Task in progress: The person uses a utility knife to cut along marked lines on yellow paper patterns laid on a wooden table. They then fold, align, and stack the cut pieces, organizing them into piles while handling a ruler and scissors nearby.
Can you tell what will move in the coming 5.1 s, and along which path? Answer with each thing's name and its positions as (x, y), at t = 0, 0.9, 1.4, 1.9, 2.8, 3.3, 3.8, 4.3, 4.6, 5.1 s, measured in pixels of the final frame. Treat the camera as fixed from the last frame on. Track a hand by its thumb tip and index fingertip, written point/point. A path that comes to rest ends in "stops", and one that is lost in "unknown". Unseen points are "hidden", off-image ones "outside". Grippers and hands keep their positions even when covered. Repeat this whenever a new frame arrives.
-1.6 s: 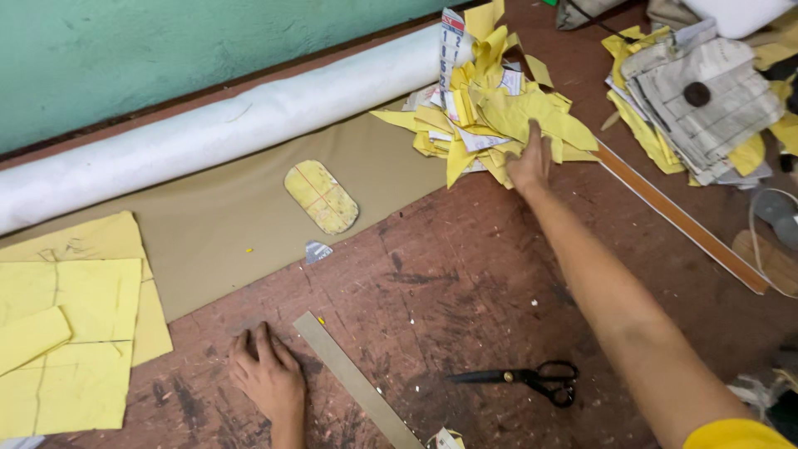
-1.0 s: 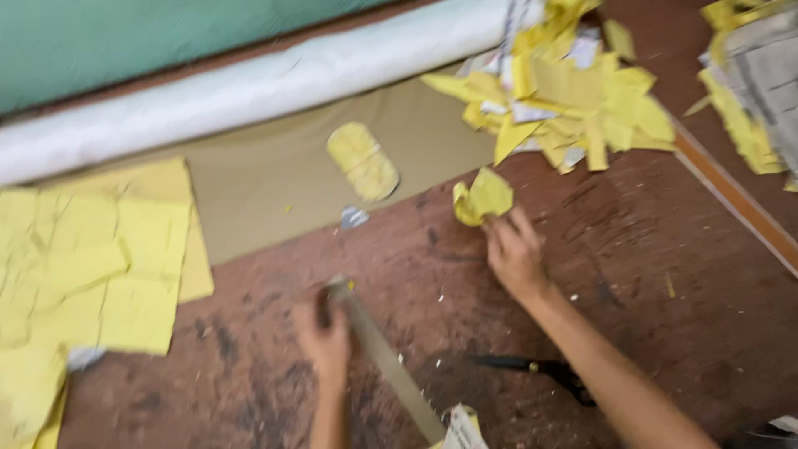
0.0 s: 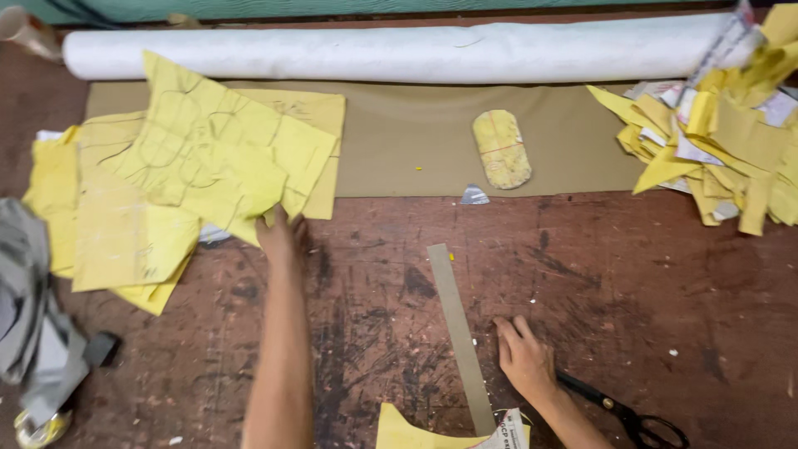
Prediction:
pale yellow curved paper pattern: (243, 181) (273, 186) stops
tan-yellow paper strip marked 1 PCS: (752, 135) (786, 86) (600, 334) (581, 353) (196, 177) (249, 157) (237, 159) stops
bright yellow curved paper strip: hidden hidden hidden (729, 122) (729, 122) (729, 122) (666, 125) (455, 310) (467, 328) (431, 299)
left hand: (278, 204)/(270, 205) (413, 247)/(398, 228) (576, 344)/(551, 311) (491, 383)/(485, 368) (215, 179)/(200, 176) (280, 147)/(266, 123) (370, 238)/(358, 218) (460, 313)/(450, 292) (444, 330)/(415, 283) (420, 348)/(400, 295)
right hand: (500, 332)/(496, 317) (734, 118)/(740, 111) (595, 330)/(595, 332) (628, 347)/(627, 338) (533, 344)/(530, 326) (635, 223)/(644, 204) (654, 170)/(654, 166) (508, 328)/(500, 290) (490, 299)/(491, 287) (442, 281)/(440, 270)

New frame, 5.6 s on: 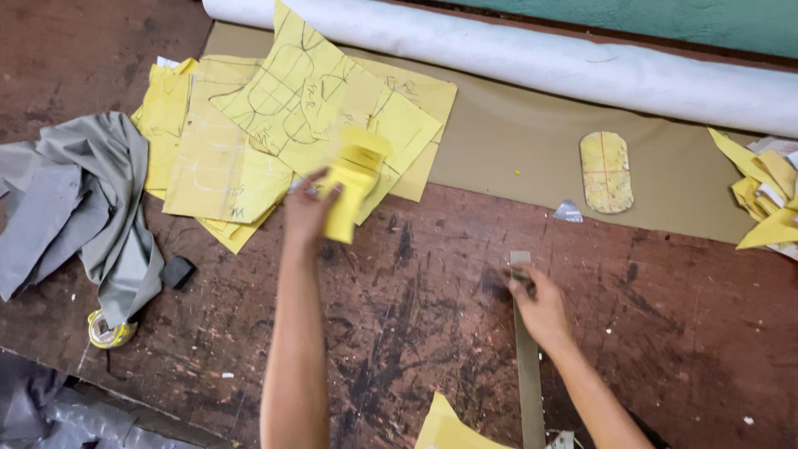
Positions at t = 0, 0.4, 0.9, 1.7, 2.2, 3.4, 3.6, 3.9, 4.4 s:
tan-yellow paper strip marked 1 PCS: (357, 110) (357, 110) (396, 171) (544, 311) (566, 322) (588, 333) (591, 333) (592, 333) (666, 344)
bright yellow curved paper strip: (353, 182) (262, 120) (301, 136) stops
left hand: (339, 191)/(328, 171) (314, 145)/(289, 125) (402, 181)/(393, 170) (486, 293)/(475, 277) (479, 303)/(472, 288) (467, 327)/(467, 322) (470, 328)/(467, 324) (464, 329)/(464, 325) (568, 355)/(563, 309)
right hand: (517, 284)/(519, 266) (533, 310)/(539, 291) (513, 308)/(522, 281) (599, 352)/(605, 352) (636, 349)/(631, 348) (644, 371)/(647, 366) (644, 374)/(647, 368) (642, 373)/(642, 366) (617, 325)/(600, 329)

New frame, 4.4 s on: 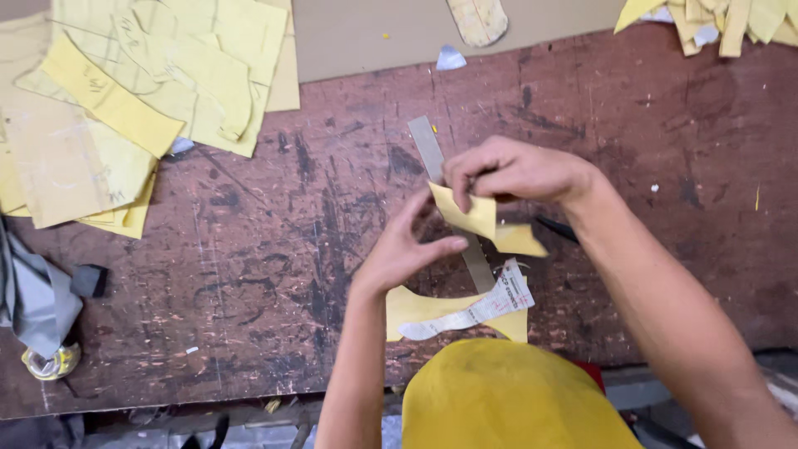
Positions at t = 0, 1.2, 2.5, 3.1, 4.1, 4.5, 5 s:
tan-yellow paper strip marked 1 PCS: (480, 221) (341, 127) outside stops
white U-shaped calendar paper pattern: outside outside outside outside (459, 235) (450, 244) (421, 223)
left hand: (452, 238)/(438, 191) (257, 125)/(234, 102) (368, 110)/(357, 90) (365, 109)/(353, 88) (383, 207)/(377, 189) (385, 226)/(346, 185) (433, 237)/(432, 217)
right hand: (481, 192)/(465, 204) (474, 197)/(469, 189) outside outside (567, 177)/(558, 173) (521, 189)/(526, 162) (468, 188)/(486, 122)

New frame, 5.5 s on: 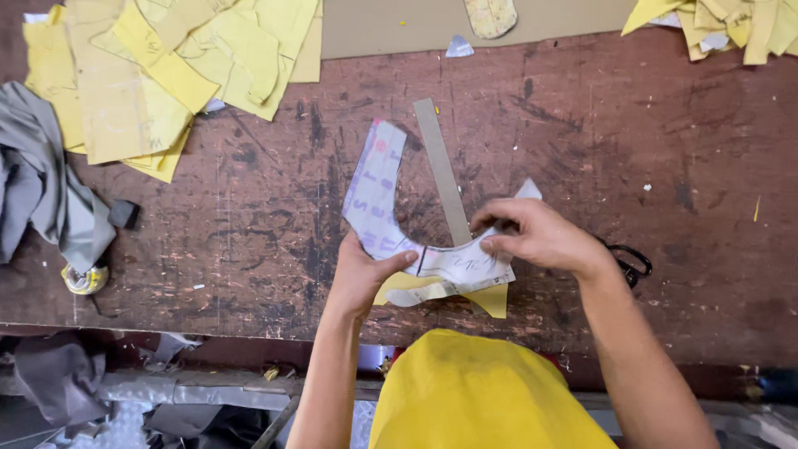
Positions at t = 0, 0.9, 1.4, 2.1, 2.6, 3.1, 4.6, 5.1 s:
white U-shaped calendar paper pattern: (421, 259) (323, 223) (218, 93) (191, 73) (202, 63) stops
yellow U-shaped paper pattern: hidden hidden hidden hidden hidden hidden (472, 188) (360, 218)
left hand: (413, 256)/(397, 221) (312, 232)/(289, 195) (209, 94)/(170, 69) (193, 61)/(164, 38) (287, 143)/(264, 116) (342, 160)/(334, 138) (460, 208)/(461, 185) (298, 210)/(302, 201)
right hand: (487, 248)/(479, 231) (414, 154)/(417, 142) (366, 178)/(374, 158) (361, 194)/(362, 178) (357, 179)/(364, 164) (608, 76)/(628, 71) (499, 185)/(497, 174) (400, 213)/(390, 194)

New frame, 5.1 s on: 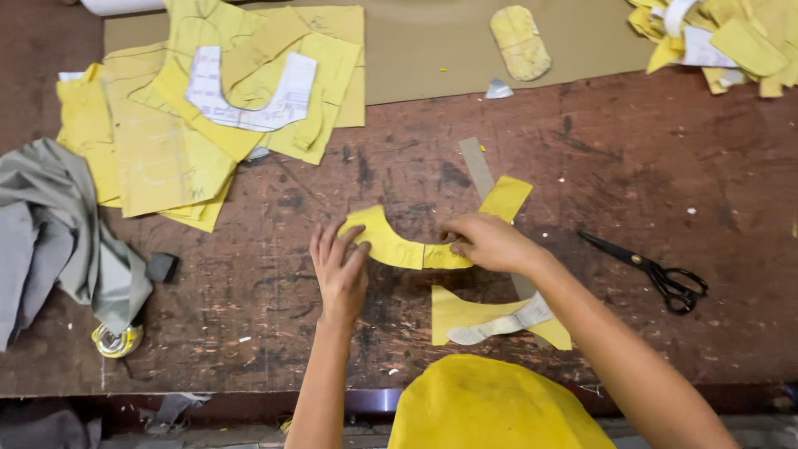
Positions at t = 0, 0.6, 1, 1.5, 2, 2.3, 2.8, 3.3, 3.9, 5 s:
yellow U-shaped paper pattern: (421, 256) (390, 255) (387, 251) (381, 257) (370, 252) (370, 250) (349, 230) (345, 223) stops
left hand: (362, 251)/(368, 243) (393, 267)/(351, 240) (394, 266)/(346, 235) (357, 251)/(320, 231) (346, 253)/(329, 224) (339, 243)/(305, 222) (317, 230)/(301, 208) (304, 228)/(274, 197) (352, 231)/(292, 212) (318, 217)/(275, 207)
right hand: (457, 249)/(445, 231) (426, 255)/(443, 221) (432, 249)/(448, 213) (429, 239)/(447, 205) (435, 232)/(446, 217) (434, 215)/(440, 206) (425, 199)/(427, 194) (417, 198)/(424, 185) (420, 197)/(425, 193) (407, 204)/(413, 199)

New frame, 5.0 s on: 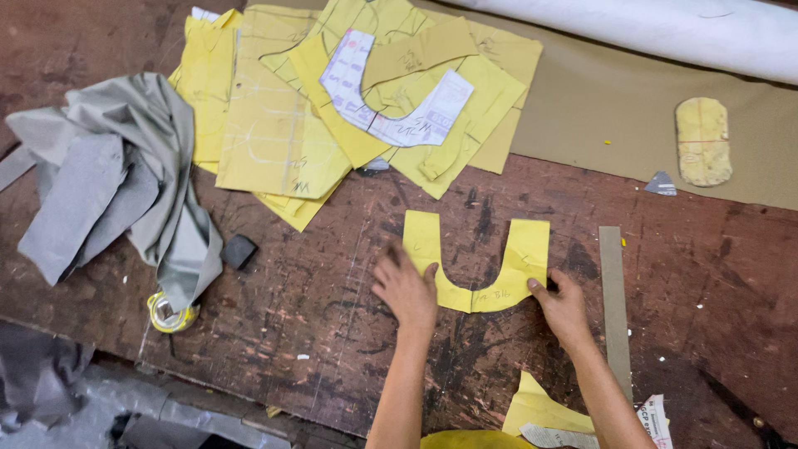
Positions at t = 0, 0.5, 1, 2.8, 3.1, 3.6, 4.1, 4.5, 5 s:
yellow U-shaped paper pattern: (473, 299) (463, 284) (412, 150) (415, 133) stops
folded rounded yellow paper pattern: hidden hidden hidden outside outside outside (794, 425) (733, 416) outside
left hand: (435, 268)/(395, 243) (420, 253)/(413, 243) (358, 113)/(344, 40) unknown
right hand: (531, 283)/(535, 276) (530, 273)/(531, 267) (493, 149)/(498, 140) outside outside outside outside outside outside/(750, 433)

